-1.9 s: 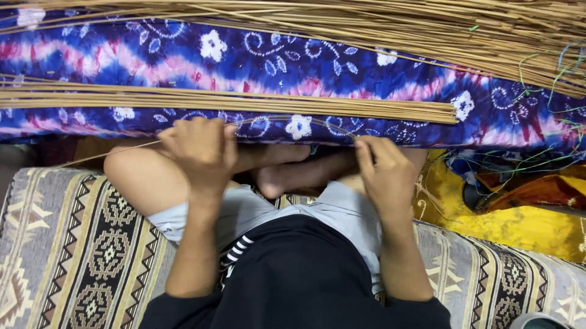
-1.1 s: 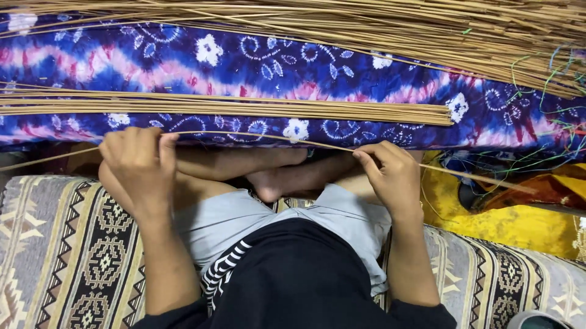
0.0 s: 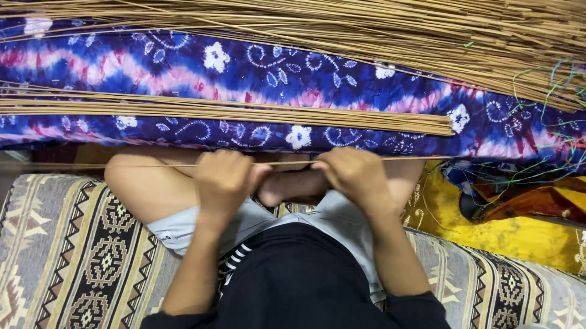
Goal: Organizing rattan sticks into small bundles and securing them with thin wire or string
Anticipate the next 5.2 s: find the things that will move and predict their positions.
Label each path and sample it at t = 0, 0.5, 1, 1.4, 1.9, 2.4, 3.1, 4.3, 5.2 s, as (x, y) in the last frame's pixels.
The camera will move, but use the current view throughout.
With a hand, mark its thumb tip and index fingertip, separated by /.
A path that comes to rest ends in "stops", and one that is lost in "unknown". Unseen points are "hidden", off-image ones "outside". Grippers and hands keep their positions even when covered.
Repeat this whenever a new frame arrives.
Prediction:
thin rattan stick: (229, 164) (298, 159) (319, 161) (275, 134) (236, 101) hidden hidden hidden hidden
thin rattan stick: hidden hidden hidden hidden hidden hidden hidden (311, 58) (238, 119)
left hand: (268, 162)/(248, 169) (271, 155)/(249, 166) (276, 156)/(266, 157) (254, 134)/(241, 134) (218, 97)/(208, 100) (227, 105)/(209, 100) (241, 116)/(224, 110) (282, 67)/(277, 57) (236, 123)/(233, 122)
right hand: (317, 161)/(322, 160) (344, 165)/(352, 164) (325, 162)/(330, 163) (371, 125)/(378, 127) (383, 107)/(381, 103) (391, 140)/(401, 112) (395, 128)/(400, 114) (366, 80)/(362, 74) (367, 115)/(366, 110)

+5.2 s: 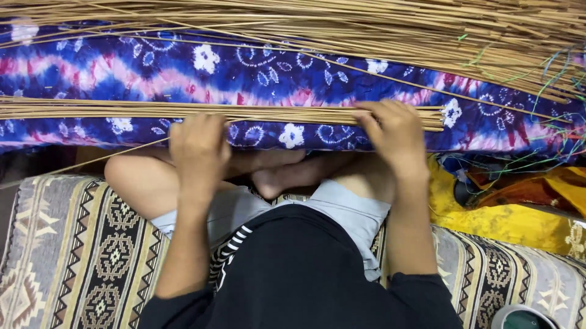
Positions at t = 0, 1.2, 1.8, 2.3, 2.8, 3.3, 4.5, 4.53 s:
thin rattan stick: (229, 122) (331, 152) (302, 142) (360, 170) (328, 143) (273, 161) (302, 155) (293, 153)
left hand: (226, 125)/(224, 124) (277, 141)/(261, 149) (241, 136)/(230, 143) (276, 152)/(265, 147) (267, 143)/(262, 146) (284, 154)/(277, 155) (291, 151)/(283, 154) (281, 148)/(272, 151)
right hand: (358, 113)/(357, 108) (321, 151)/(325, 156) (324, 152)/(316, 149) (303, 161)/(304, 159) (301, 144)/(302, 142) (287, 149)/(286, 146) (308, 157)/(310, 157) (315, 155)/(317, 156)

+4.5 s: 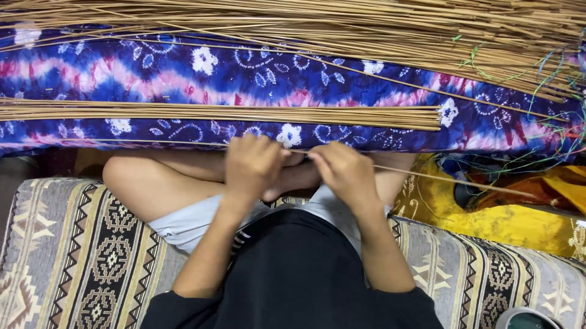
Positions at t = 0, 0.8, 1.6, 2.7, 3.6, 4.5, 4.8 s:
thin rattan stick: (293, 151) (294, 155) (246, 105) hidden hidden hidden hidden
thin rattan stick: (343, 68) (343, 68) (343, 68) (343, 68) (341, 100) (282, 132) (226, 119)
left hand: (281, 145)/(272, 149) (289, 153)/(283, 154) (241, 106)/(234, 104) (246, 118)/(238, 104) (259, 108)/(248, 75) (271, 134)/(242, 145) (200, 121)/(182, 134)
right hand: (315, 153)/(317, 154) (300, 155)/(304, 154) (369, 104)/(367, 101) (384, 115)/(388, 101) (381, 99)/(383, 106) (315, 124)/(323, 125) (370, 114)/(372, 113)

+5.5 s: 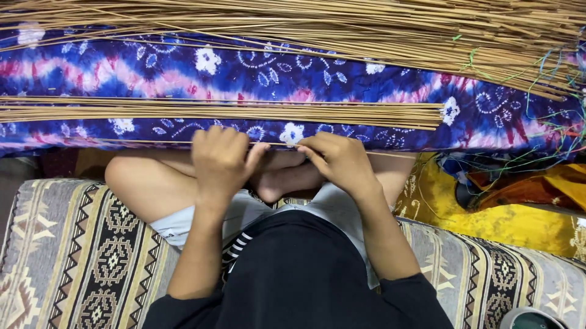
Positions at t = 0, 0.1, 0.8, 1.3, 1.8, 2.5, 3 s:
thin rattan stick: (279, 143) (278, 133) (306, 126) (333, 140) (271, 126) (236, 103) hidden
left hand: (269, 143)/(242, 150) (252, 133)/(229, 141) (237, 118)/(225, 129) (255, 130)/(240, 138) (263, 126)/(254, 129) (230, 103)/(224, 95) (244, 114)/(237, 103)
right hand: (303, 149)/(300, 148) (324, 139)/(321, 139) (344, 140)/(345, 139) (332, 142)/(332, 142) (329, 120)/(331, 120) (361, 108)/(356, 99) (365, 122)/(368, 107)

